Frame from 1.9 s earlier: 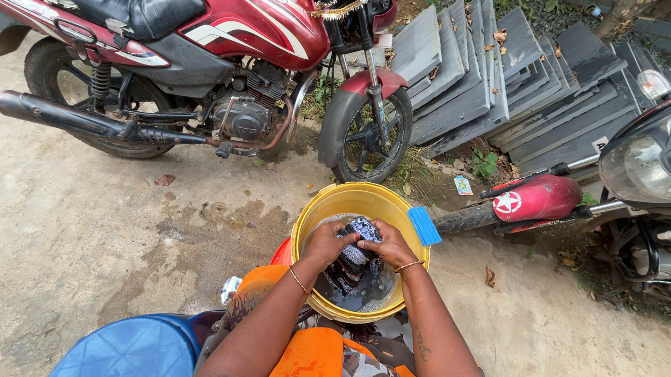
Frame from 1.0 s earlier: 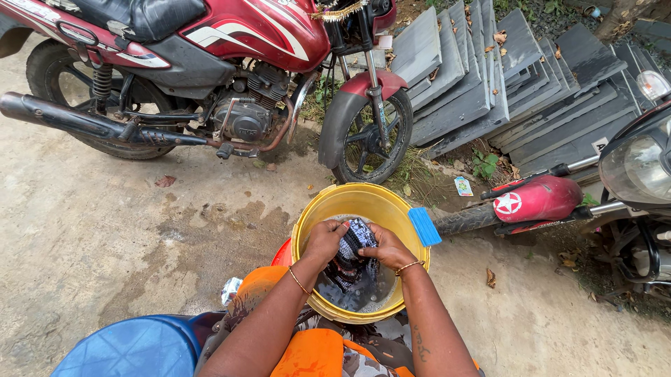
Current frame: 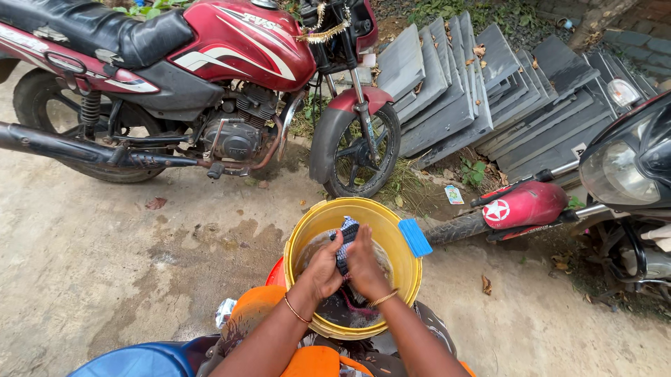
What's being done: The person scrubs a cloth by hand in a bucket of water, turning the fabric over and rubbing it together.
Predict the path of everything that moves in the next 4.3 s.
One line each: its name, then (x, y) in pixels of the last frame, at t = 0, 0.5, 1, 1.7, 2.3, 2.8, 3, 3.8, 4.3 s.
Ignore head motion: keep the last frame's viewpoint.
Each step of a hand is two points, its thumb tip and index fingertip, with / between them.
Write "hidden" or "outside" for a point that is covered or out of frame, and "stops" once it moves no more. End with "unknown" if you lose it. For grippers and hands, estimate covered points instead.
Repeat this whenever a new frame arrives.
left hand: (338, 231)/(357, 234) (342, 239)/(363, 241) (329, 240)/(349, 235) (329, 243)/(353, 251) (331, 236)/(353, 242) (330, 239)/(351, 241) (329, 237)/(351, 240) (329, 237)/(350, 237) (328, 240)/(348, 243)
right hand: (350, 247)/(362, 226) (359, 219)/(360, 217) (325, 267)/(344, 236) (320, 295)/(339, 254) (323, 310)/(343, 271) (340, 270)/(365, 252) (320, 316)/(349, 280) (344, 266)/(368, 259) (346, 251)/(365, 233)

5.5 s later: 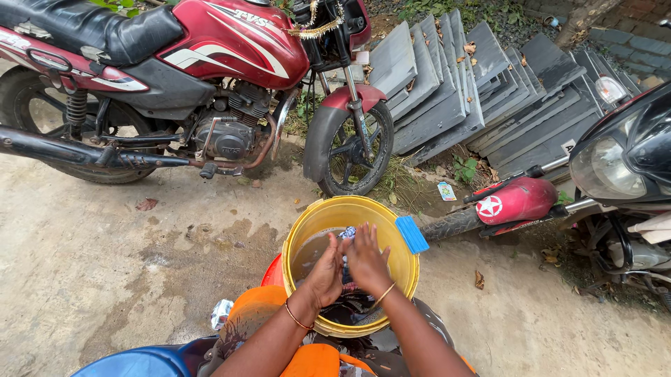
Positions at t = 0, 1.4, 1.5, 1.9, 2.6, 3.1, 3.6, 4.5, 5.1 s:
dark striped knitted cloth: (346, 262) (342, 270) (341, 268) (334, 263) (350, 273) (340, 279) (337, 264) (353, 273) (346, 266)
left hand: (330, 234)/(355, 239) (345, 240)/(341, 235) (342, 237)/(341, 232) (314, 220)/(325, 220) (341, 272)/(343, 217) (352, 261)/(352, 257) (336, 239)/(338, 228) (347, 260)/(351, 250) (329, 233)/(354, 241)
right hand: (345, 242)/(361, 227) (355, 258)/(359, 235) (354, 264)/(354, 236) (357, 252)/(360, 252) (351, 249)/(356, 244) (356, 255)/(377, 209) (359, 249)/(357, 240) (368, 245)/(364, 241) (361, 241)/(377, 215)

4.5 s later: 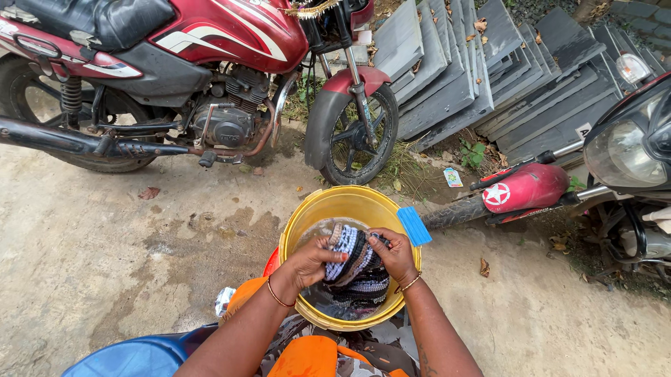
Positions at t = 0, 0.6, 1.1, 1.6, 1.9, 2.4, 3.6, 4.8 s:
dark striped knitted cloth: (354, 268) (347, 261) (343, 265) (356, 257) (345, 264) (341, 254) (331, 262) (334, 288)
left hand: (347, 255)/(353, 244) (330, 227)/(356, 235) (327, 232)/(354, 234) (316, 233)/(343, 231) (323, 233)/(350, 237) (319, 232)/(345, 234) (313, 240)/(339, 243) (320, 240)/(352, 244)
right hand: (371, 238)/(367, 234) (362, 235)/(381, 208) (344, 204)/(361, 197) (307, 263)/(328, 223) (356, 204)/(372, 197) (325, 306)/(348, 260) (323, 281)/(351, 240) (316, 243)/(328, 223)

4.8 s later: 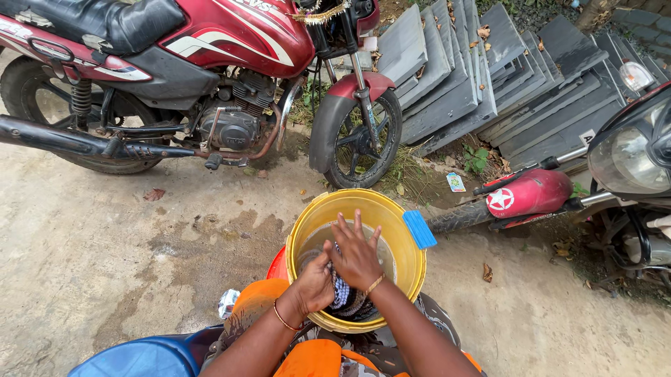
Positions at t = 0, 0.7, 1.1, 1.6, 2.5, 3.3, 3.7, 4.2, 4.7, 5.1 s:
dark striped knitted cloth: (343, 289) (344, 292) (337, 260) (344, 270) (348, 268) (357, 268) (351, 268) (357, 263) (344, 259) (336, 269)
left hand: (329, 241)/(360, 246) (326, 242)/(347, 238) (314, 238)/(348, 242) (323, 240)/(351, 241) (317, 237)/(346, 240) (370, 278)/(333, 225) (350, 275)/(353, 255) (337, 273)/(345, 242) (336, 272)/(347, 251) (335, 282)/(350, 247)
right hand: (325, 244)/(336, 224) (326, 253)/(335, 225) (317, 279)/(340, 242) (352, 223)/(365, 220) (372, 222)/(350, 235) (352, 262)/(356, 257) (343, 242)/(345, 235) (334, 278)/(346, 238) (335, 275)/(353, 244) (348, 239)/(369, 222)

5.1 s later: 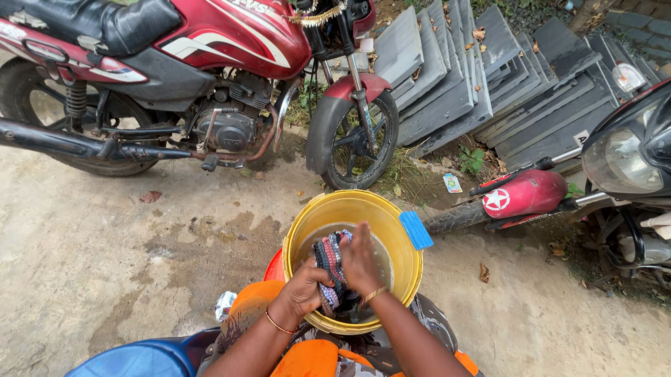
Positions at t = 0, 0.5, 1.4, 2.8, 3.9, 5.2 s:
dark striped knitted cloth: (331, 268) (347, 260) (345, 270) (350, 280) (335, 269) (347, 283)
left hand: (329, 281)/(345, 246) (333, 265)/(340, 247) (334, 267)/(344, 240) (362, 279)/(352, 256) (337, 269)/(345, 250) (353, 275)/(352, 259)
right hand: (343, 238)/(364, 222) (316, 304)/(326, 248) (358, 240)/(344, 242) (355, 264)/(350, 252) (352, 237)/(362, 218) (335, 247)/(340, 239)

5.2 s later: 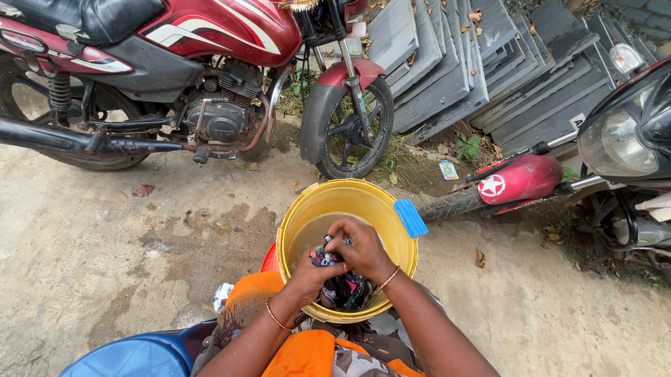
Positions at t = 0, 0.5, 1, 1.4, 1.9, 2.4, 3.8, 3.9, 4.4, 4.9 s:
dark striped knitted cloth: (340, 276) (334, 263) (341, 268) (338, 257) (344, 236) (344, 227) (345, 268) (344, 264) (352, 213) (341, 244)
left hand: (346, 268)/(345, 252) (329, 267)/(335, 248) (330, 270)/(340, 251) (341, 239)/(344, 222) (320, 188)/(342, 183) (316, 188)/(334, 188) (317, 196)/(323, 204) (316, 196)/(323, 203) (316, 197)/(329, 204) (316, 200)/(337, 208)
right hand: (327, 240)/(332, 232) (353, 246)/(357, 233) (371, 204)/(348, 217) (355, 217)/(363, 195) (349, 218)/(361, 189) (329, 237)/(360, 190) (340, 271)/(338, 256) (341, 259)/(339, 241) (371, 211)/(364, 183) (346, 241)/(342, 220)

